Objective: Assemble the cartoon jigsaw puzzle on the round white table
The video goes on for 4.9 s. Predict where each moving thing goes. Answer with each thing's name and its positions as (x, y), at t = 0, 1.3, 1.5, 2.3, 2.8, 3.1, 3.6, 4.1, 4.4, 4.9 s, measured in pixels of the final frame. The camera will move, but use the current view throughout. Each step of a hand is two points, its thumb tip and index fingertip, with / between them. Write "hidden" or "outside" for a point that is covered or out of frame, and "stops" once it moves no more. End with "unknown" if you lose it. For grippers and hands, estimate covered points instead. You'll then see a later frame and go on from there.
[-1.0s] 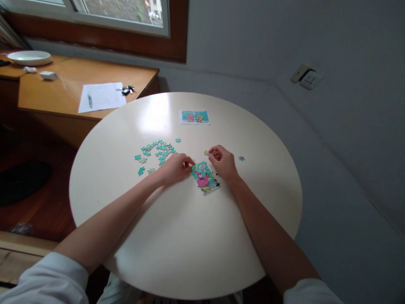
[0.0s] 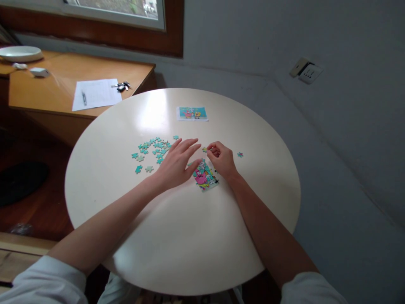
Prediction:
partly assembled cartoon puzzle: (204, 176) (202, 173) (197, 168) (198, 168) (197, 168) (197, 168) (197, 168) stops
multicolored jigsaw piece: hidden (217, 155) (217, 155) (215, 144) (212, 146) (205, 150) stops
left hand: (201, 161)/(203, 149) (207, 187)/(214, 174) (201, 181)/(208, 170) (201, 176)/(200, 160) (188, 160)/(192, 157) (189, 162)/(194, 158) (188, 165)/(197, 161) (191, 165)/(199, 162) stops
right hand: (207, 151)/(207, 150) (216, 145)/(217, 145) (218, 144)/(218, 143) (215, 144)/(213, 141) (212, 148)/(208, 144) (205, 152)/(201, 150) (204, 155)/(202, 152) stops

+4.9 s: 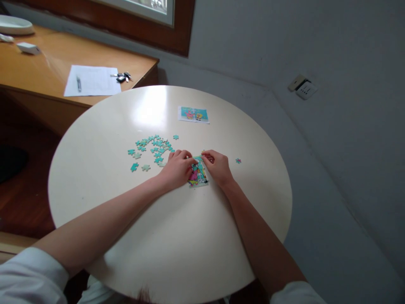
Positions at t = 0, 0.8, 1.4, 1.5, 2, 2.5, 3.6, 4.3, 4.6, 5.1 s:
multicolored jigsaw piece: (203, 155) (201, 157) (208, 152) (209, 151) (210, 152) (213, 154) hidden hidden hidden hidden
left hand: (190, 167)/(197, 165) (190, 167)/(198, 166) (189, 168)/(195, 166) (188, 167)/(194, 166) (187, 167)/(193, 168) (185, 167)/(194, 166) (199, 175)/(203, 166) (196, 175)/(202, 170) (195, 174)/(202, 170) (155, 149)/(156, 150)
right hand: (202, 157)/(199, 156) (202, 157)/(199, 158) (208, 152)/(204, 152) (210, 152)/(205, 152) (211, 152)/(207, 152) (215, 154)/(210, 153) (211, 157)/(209, 151) (218, 155)/(213, 151) stops

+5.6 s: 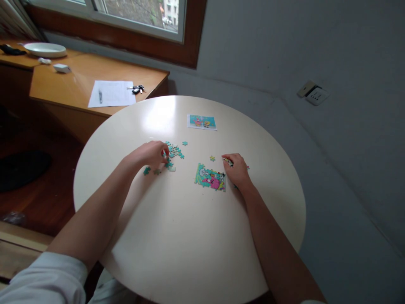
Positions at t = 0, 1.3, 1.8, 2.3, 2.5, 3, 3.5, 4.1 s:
teal jigsaw piece: (166, 158) (198, 162) (203, 164) (199, 166) (199, 169) stops
left hand: (166, 161)/(167, 158) (195, 162)/(198, 164) (200, 165)/(200, 168) (198, 169)/(199, 171) (200, 175)/(198, 175) (199, 175)/(198, 175) (199, 175)/(198, 176) (199, 172)/(201, 173)
right hand: (225, 161)/(221, 157) (223, 159)/(218, 157) (205, 164)/(202, 165) (210, 163)/(206, 161) (209, 164)/(205, 163) (209, 165)/(204, 164) (207, 166)/(204, 164) (215, 158)/(213, 157)

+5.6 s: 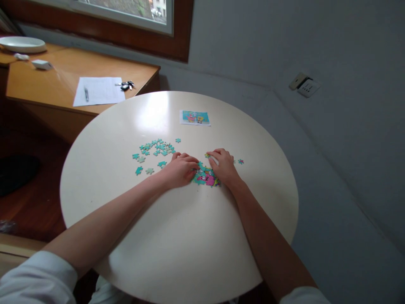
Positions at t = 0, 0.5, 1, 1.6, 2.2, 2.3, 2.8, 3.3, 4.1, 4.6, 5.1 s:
yellow patterned jigsaw piece: hidden hidden hidden (227, 160) (227, 160) (227, 160) (227, 160) (227, 160) (228, 161) (228, 157) (218, 154)
right hand: (210, 158)/(205, 154) (210, 159)/(206, 155) (214, 156)/(209, 152) (231, 153)/(227, 152) (236, 152)/(233, 155) (235, 156)/(232, 158) (231, 162)/(233, 160) (232, 163)/(231, 160) (227, 164)/(229, 161) (225, 160)/(229, 159) (215, 155)/(218, 155)

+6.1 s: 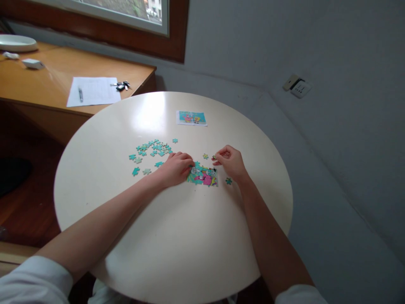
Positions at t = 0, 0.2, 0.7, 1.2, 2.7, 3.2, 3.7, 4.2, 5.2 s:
yellow patterned jigsaw piece: (214, 158) (211, 157) (211, 155) (204, 162) (203, 164) stops
left hand: (189, 169)/(195, 168) (189, 169)/(195, 169) (189, 169)/(195, 168) (188, 169)/(195, 168) (188, 169)/(194, 168) (189, 169)/(194, 168) (197, 184)/(206, 174) (194, 177)/(202, 176) (193, 174)/(201, 175)
right hand: (210, 154)/(218, 155) (209, 154)/(217, 156) (208, 156)/(208, 153) (203, 163)/(201, 162) (202, 164)/(200, 166) (207, 156)/(206, 156) (211, 153)/(211, 153) (213, 154)/(211, 154) (221, 151)/(219, 150)

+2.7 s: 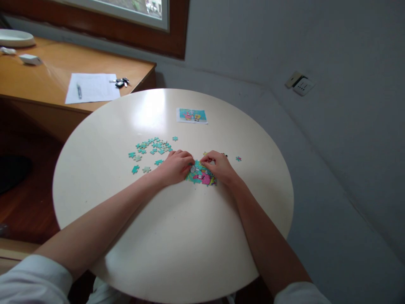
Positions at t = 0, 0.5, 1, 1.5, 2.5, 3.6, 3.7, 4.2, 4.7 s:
left hand: (188, 167)/(194, 167) (189, 168)/(194, 166) (197, 183)/(206, 172) (193, 176)/(202, 175) (193, 172)/(200, 174) (189, 163)/(196, 165) stops
right hand: (202, 162)/(200, 164) (207, 154)/(206, 155) (211, 151)/(211, 152) (213, 152)/(211, 153) (222, 149)/(220, 148) (218, 155)/(218, 154) stops

